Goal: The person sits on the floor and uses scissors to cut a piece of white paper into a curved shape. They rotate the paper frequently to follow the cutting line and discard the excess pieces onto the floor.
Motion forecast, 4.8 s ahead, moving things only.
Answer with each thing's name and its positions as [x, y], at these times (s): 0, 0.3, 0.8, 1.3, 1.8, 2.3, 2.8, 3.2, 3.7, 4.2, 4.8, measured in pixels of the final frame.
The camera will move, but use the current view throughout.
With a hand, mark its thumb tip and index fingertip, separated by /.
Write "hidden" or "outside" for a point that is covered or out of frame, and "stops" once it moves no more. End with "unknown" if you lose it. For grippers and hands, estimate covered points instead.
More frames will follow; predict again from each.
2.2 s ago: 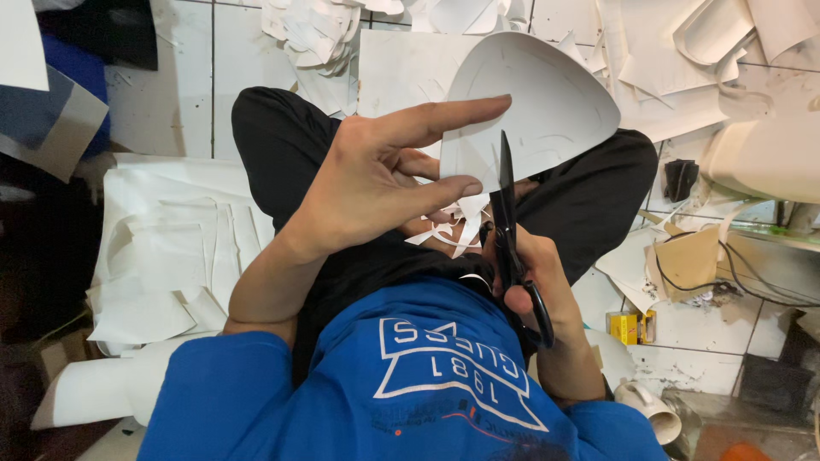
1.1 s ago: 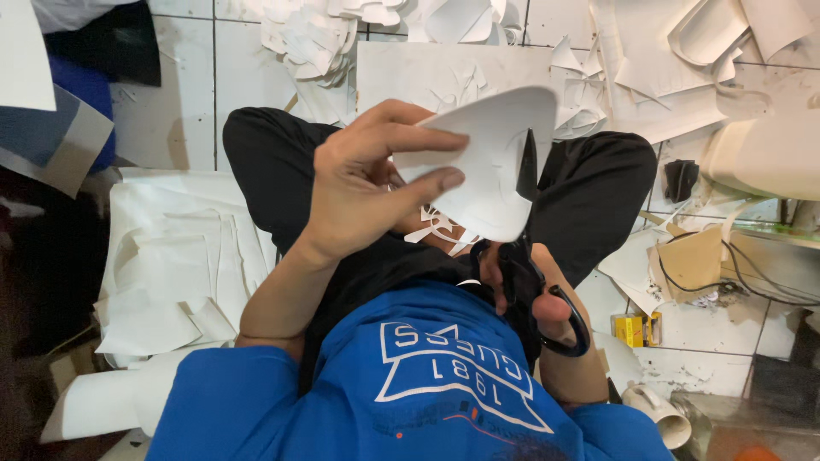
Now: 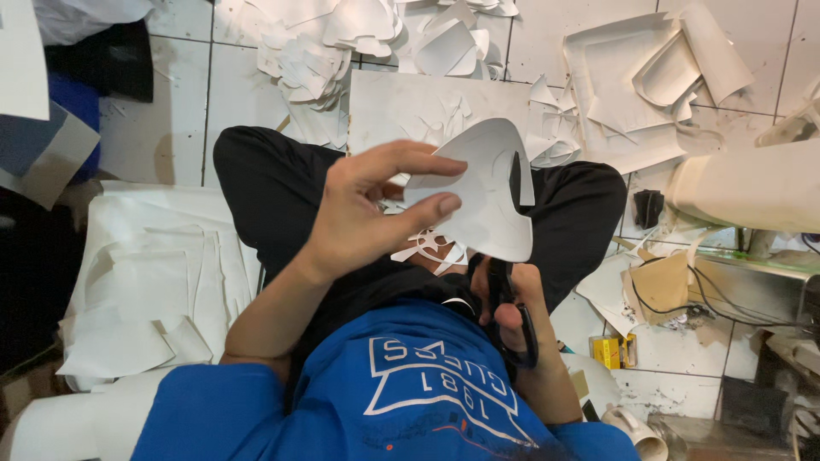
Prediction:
black scissors: [500, 275] [510, 247] [514, 247] [517, 241] [505, 245] [541, 194] [534, 188] [540, 189] [603, 172] [572, 154] [477, 237]
rounded white paper piece: [477, 190] [473, 222] [480, 226] [518, 234] [534, 214] [414, 145] hidden hidden hidden hidden hidden
white paper sheet with pencil outline: hidden hidden hidden hidden hidden [460, 207] [460, 207] [468, 206] [483, 165] [445, 147] [419, 156]
left hand: [457, 205]/[457, 178] [470, 207]/[483, 177] [466, 204]/[465, 174] [475, 207]/[472, 181] [485, 197]/[476, 171] [423, 168]/[427, 163] [451, 122]/[450, 101] [468, 202]/[456, 192] [449, 156]/[446, 146] [483, 204]/[480, 186] [464, 190]/[442, 162]
right hand: [515, 326]/[486, 313] [526, 327]/[475, 264] [523, 324]/[483, 263] [495, 275]/[489, 244] [482, 305]/[464, 283] [527, 214]/[522, 228] [514, 211]/[519, 222] [514, 210]/[527, 212] [520, 204]/[553, 197] [488, 190]/[518, 172] [469, 309]/[457, 236]

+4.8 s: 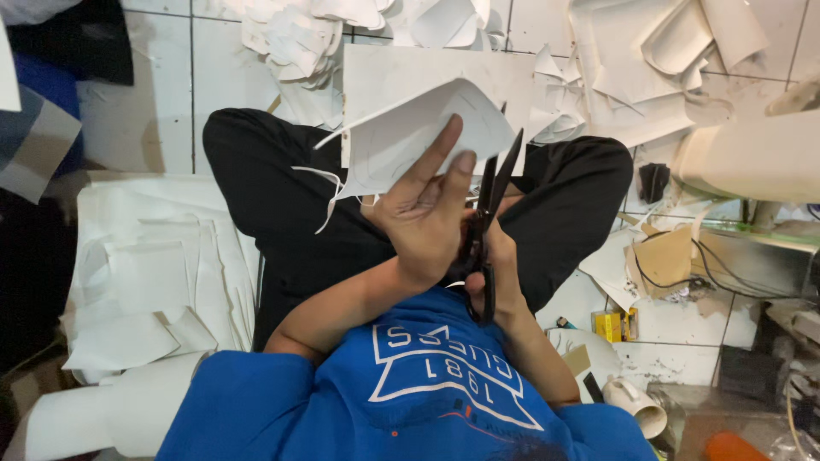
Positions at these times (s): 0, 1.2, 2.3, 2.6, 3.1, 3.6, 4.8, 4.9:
black scissors: [483, 220] [502, 227] [504, 243] [505, 235] [503, 238] [500, 204] [485, 196] [487, 199]
white paper sheet with pencil outline: [423, 138] [452, 202] [465, 209] [461, 223] [434, 209] [475, 118] [414, 129] [414, 128]
left hand: [471, 173]/[448, 145] [474, 179]/[471, 167] [482, 171]/[484, 179] [489, 192]/[491, 198] [478, 192]/[482, 161] [467, 205]/[449, 132] [482, 173]/[457, 134] [489, 174]/[460, 134]
right hand: [477, 296]/[461, 219] [521, 288]/[463, 233] [507, 307]/[492, 291] [525, 316]/[485, 284] [526, 314]/[491, 295] [526, 267]/[461, 261] [489, 265]/[450, 230] [486, 272]/[446, 233]

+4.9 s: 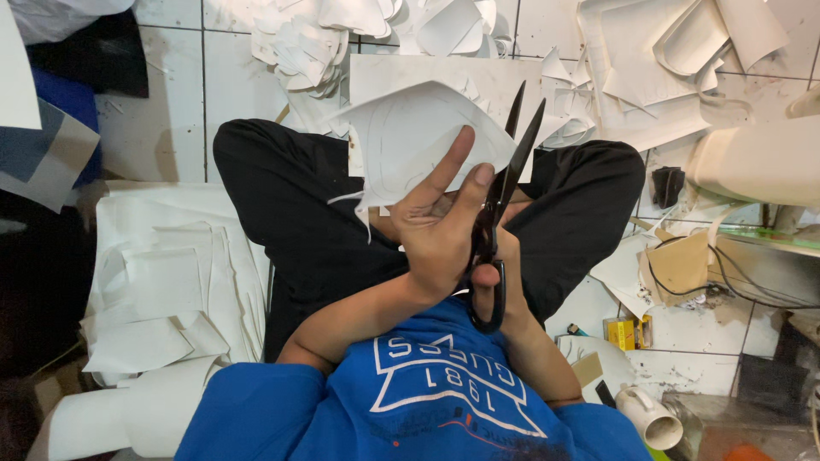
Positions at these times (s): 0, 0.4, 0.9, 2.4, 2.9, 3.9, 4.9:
black scissors: [491, 211] [496, 230] [500, 245] [515, 221] [519, 232] [503, 221] [502, 246]
white paper sheet with pencil outline: [416, 143] [417, 131] [423, 119] [451, 151] [443, 141] [440, 148] [434, 161]
left hand: [492, 187]/[463, 148] [467, 190]/[442, 149] [459, 190]/[441, 145] [481, 223]/[495, 187] [460, 216]/[468, 174] [458, 206]/[470, 168] [440, 209]/[462, 161]
right hand: [489, 286]/[451, 245] [487, 318]/[467, 283] [492, 326]/[479, 295] [510, 300]/[489, 267] [506, 304]/[497, 281] [510, 322]/[466, 243] [509, 321]/[503, 304]

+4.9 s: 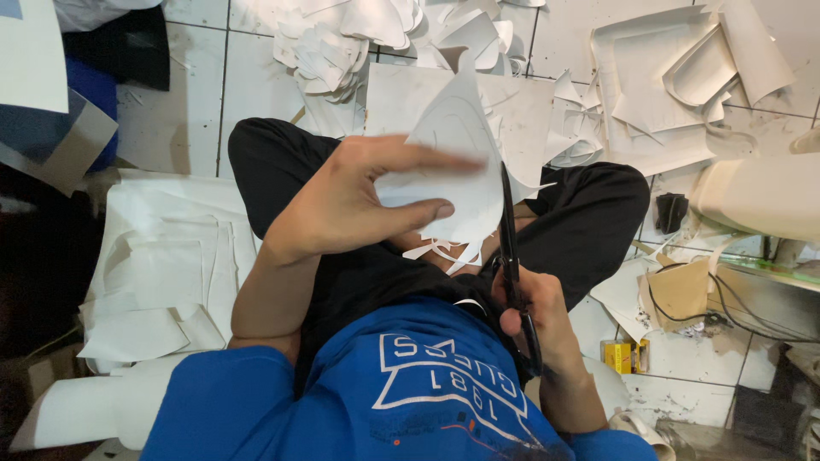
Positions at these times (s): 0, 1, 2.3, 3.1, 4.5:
black scissors: [509, 256] [510, 263] [511, 267] [514, 231] [508, 268]
white paper sheet with pencil outline: [451, 166] [459, 207] [449, 257] [467, 177] [447, 169]
left hand: [453, 214]/[478, 168] [458, 226]/[488, 157] [499, 225]/[490, 235] [488, 201]/[489, 149] [462, 202]/[452, 199]
right hand: [512, 330]/[505, 314] [505, 336]/[499, 318] [513, 312]/[491, 319] [511, 307]/[467, 280] [511, 338]/[504, 320]

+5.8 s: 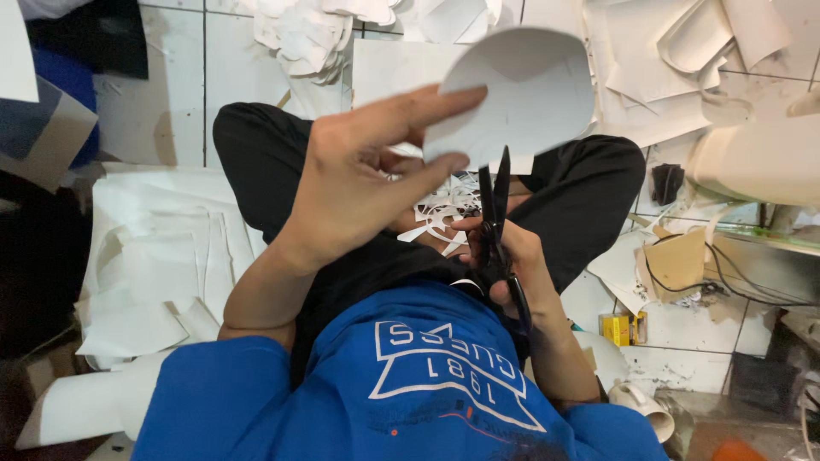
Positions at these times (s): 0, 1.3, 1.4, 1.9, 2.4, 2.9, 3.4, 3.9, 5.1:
black scissors: [495, 237] [517, 247] [517, 245] [513, 244] [512, 240] [525, 229] [522, 225] [525, 221] [538, 178]
white paper sheet with pencil outline: [515, 100] [513, 138] [513, 140] [509, 142] [480, 154] [492, 202] [491, 207] [546, 211] hidden
left hand: [462, 168]/[471, 108] [476, 192]/[477, 152] [480, 194]/[478, 153] [488, 201]/[475, 162] [459, 196]/[454, 146] [488, 198]/[499, 144] [472, 182]/[472, 152] [496, 192]/[494, 170] [436, 44]/[442, 41]
right hand: [503, 294]/[454, 234] [554, 325]/[495, 295] [556, 327]/[495, 295] [521, 310]/[488, 278] [518, 303]/[493, 284] [544, 307]/[502, 221] [511, 287]/[477, 240] [502, 280]/[475, 259] [522, 203]/[520, 214]

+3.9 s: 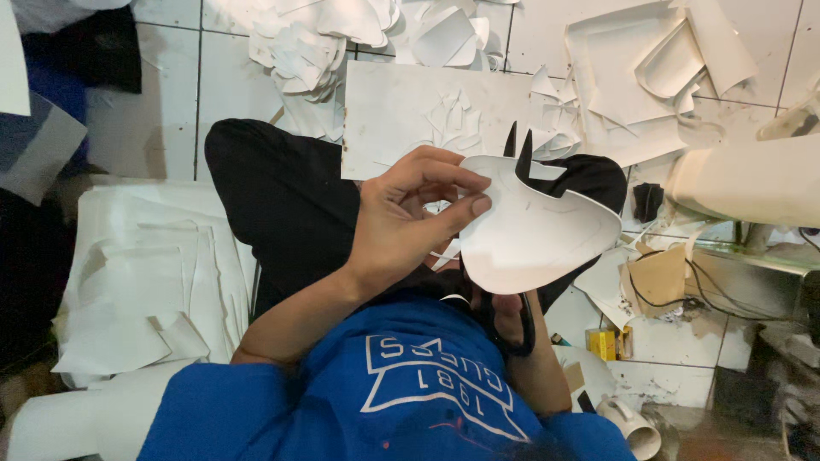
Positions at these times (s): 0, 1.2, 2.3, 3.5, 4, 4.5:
black scissors: [512, 237] [526, 196] [490, 186] [596, 205] [604, 156] [566, 137]
bunch of white paper scraps: [443, 243] [443, 243] [429, 217] [519, 242] [568, 180] [546, 152]
left hand: [484, 209]/[482, 188] [428, 68]/[433, 64] [450, 252]/[392, 193] [528, 237]/[531, 211] [573, 184]/[557, 124] [530, 203]/[530, 196]
right hand: [491, 294]/[465, 274] [511, 220]/[509, 231] [488, 219]/[504, 208] [570, 204]/[560, 206] [597, 141]/[591, 141] [550, 136]/[552, 137]

